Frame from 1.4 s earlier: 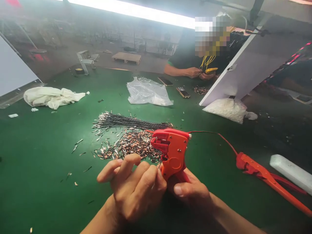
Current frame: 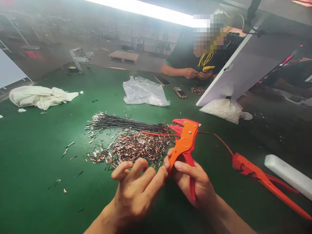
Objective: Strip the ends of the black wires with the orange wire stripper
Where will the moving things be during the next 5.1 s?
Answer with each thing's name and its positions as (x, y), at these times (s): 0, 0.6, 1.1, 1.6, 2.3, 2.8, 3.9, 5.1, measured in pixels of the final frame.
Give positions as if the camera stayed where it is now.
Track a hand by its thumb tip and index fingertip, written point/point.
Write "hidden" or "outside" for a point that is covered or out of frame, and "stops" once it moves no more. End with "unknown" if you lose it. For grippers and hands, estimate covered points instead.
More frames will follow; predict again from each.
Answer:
orange wire stripper: (185, 144) (188, 145) (182, 148) (172, 161) (173, 171) (173, 176) (177, 169) (179, 151)
short black wire piece: hidden (170, 173) (163, 172) (118, 157) (126, 148) (132, 149) (138, 151) (142, 149)
left hand: (157, 174)/(164, 172) (162, 173)/(168, 177) (159, 171)/(165, 175) (126, 152)/(131, 149) (134, 152)/(135, 151) (138, 153)/(141, 155) (141, 154)/(145, 155) (139, 153)/(142, 153)
right hand: (175, 163)/(171, 156) (174, 165)/(172, 158) (171, 170)/(168, 162) (175, 197)/(159, 186) (176, 208)/(159, 198) (175, 213)/(159, 200) (177, 190)/(169, 200) (178, 175)/(165, 169)

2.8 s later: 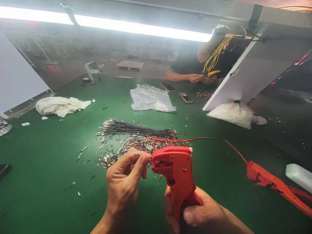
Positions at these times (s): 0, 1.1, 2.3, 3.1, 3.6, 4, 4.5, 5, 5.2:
orange wire stripper: (182, 183) (186, 175) (188, 157) (197, 150) (189, 156) (192, 153) (182, 157) (175, 157) (184, 146)
short black wire piece: (142, 155) (148, 156) (151, 155) (176, 172) (177, 178) (179, 178) hidden hidden hidden
left hand: (149, 158)/(150, 160) (151, 160)/(154, 161) (148, 159)/(151, 159) (162, 174)/(171, 176) (166, 179)/(172, 181) (166, 182)/(176, 184) (165, 179)/(174, 182) (164, 175)/(173, 184) (162, 171)/(166, 183)
right hand: (186, 222)/(169, 207) (188, 198)/(180, 208) (188, 182)/(174, 175) (189, 169)/(184, 162) (181, 179)/(178, 171) (181, 175)/(181, 169) (185, 175)/(182, 167) (181, 171)/(177, 162) (187, 163)/(184, 156)

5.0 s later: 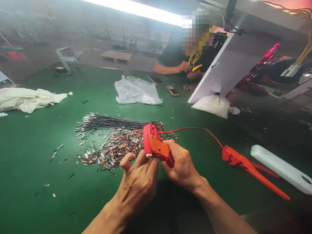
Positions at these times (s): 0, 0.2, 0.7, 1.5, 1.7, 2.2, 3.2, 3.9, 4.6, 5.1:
orange wire stripper: (159, 148) (168, 136) (173, 132) (161, 150) (161, 150) (158, 150) (174, 140) (169, 142) (165, 145) (168, 146)
left hand: (148, 166)/(157, 173) (146, 162)/(150, 173) (140, 155)/(145, 155) (143, 155)/(149, 156) (144, 155)/(149, 154) (143, 153)/(149, 155) (150, 156)/(158, 162) (151, 161)/(157, 160) (151, 163)/(155, 167) (153, 163)/(153, 169)
right hand: (165, 160)/(161, 152) (171, 152)/(168, 146) (164, 153)/(159, 143) (155, 178)/(148, 163) (153, 172)/(148, 166) (150, 163)/(154, 177) (162, 159)/(160, 152) (158, 161)/(157, 155) (157, 165)/(154, 158) (157, 165)/(154, 158)

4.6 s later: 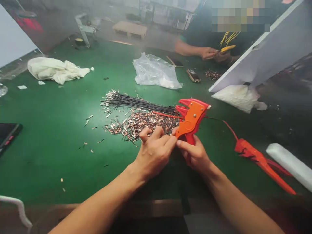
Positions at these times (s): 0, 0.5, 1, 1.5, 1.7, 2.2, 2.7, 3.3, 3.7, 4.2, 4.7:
orange wire stripper: (188, 126) (190, 127) (192, 126) (193, 128) (189, 131) (184, 139) (186, 135) (186, 138) (184, 140) (185, 138) (185, 138)
short black wire piece: hidden hidden (176, 143) (163, 107) (162, 110) (160, 114) (166, 124) (179, 132) (177, 135) stops
left hand: (172, 139)/(175, 143) (173, 140)/(173, 144) (176, 144)/(176, 146) (165, 111)/(160, 113) (162, 111)/(158, 115) (160, 115)/(155, 122) (166, 128)/(167, 129) (173, 134)/(179, 138) (171, 136)/(177, 141) (171, 135)/(173, 144) (171, 138)/(176, 143)
right hand: (178, 142)/(175, 136) (179, 141)/(175, 136) (181, 142)/(178, 137) (188, 154)/(178, 145) (187, 158)/(175, 148) (186, 165)/(172, 157) (185, 160)/(171, 150) (184, 160)/(171, 151) (181, 155)/(174, 156) (183, 151)/(179, 158) (186, 150)/(180, 162)

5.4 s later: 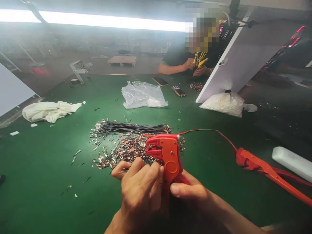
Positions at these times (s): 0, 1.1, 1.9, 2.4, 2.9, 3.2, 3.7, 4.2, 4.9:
orange wire stripper: (172, 166) (176, 158) (180, 151) (164, 154) (152, 170) stops
left hand: (156, 169)/(161, 176) (138, 151)/(140, 157) (163, 167)/(164, 160) (165, 169)/(163, 182) (181, 199)/(169, 202) (175, 188)/(168, 198) (171, 175)/(165, 188) (169, 176)/(164, 189) (165, 145)/(164, 155)
right hand: (174, 191)/(160, 187) (175, 177)/(162, 180) (177, 164)/(165, 161) (164, 163)/(169, 153) (166, 175)/(161, 167) (167, 175)/(159, 166) (151, 124)/(152, 124) (147, 131)/(146, 126) (144, 126)/(144, 123)

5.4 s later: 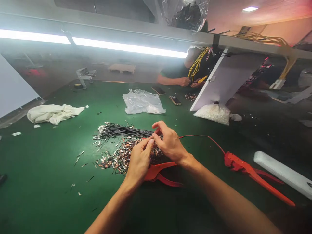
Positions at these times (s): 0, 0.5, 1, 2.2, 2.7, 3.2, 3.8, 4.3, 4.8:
orange wire stripper: (153, 172) (153, 172) (153, 172) (150, 173) (171, 139) (176, 136) (175, 138) (173, 139) (173, 140)
long black wire: (153, 135) (136, 133) (124, 121) (108, 132) (114, 120) (131, 133) (135, 138) (121, 149) (115, 144)
left hand: (156, 141)/(159, 142) (135, 128)/(141, 130) (136, 128)/(137, 129) (132, 137)/(131, 143) (134, 126)/(134, 132) (156, 143)/(156, 149) (169, 152)/(169, 156) (171, 154)/(168, 159) (169, 153)/(166, 160)
right hand: (155, 135)/(152, 130) (147, 140)/(144, 136) (142, 141)/(140, 136) (163, 187)/(161, 164) (177, 150)/(175, 144) (176, 155)/(170, 159) (173, 158)/(173, 164) stops

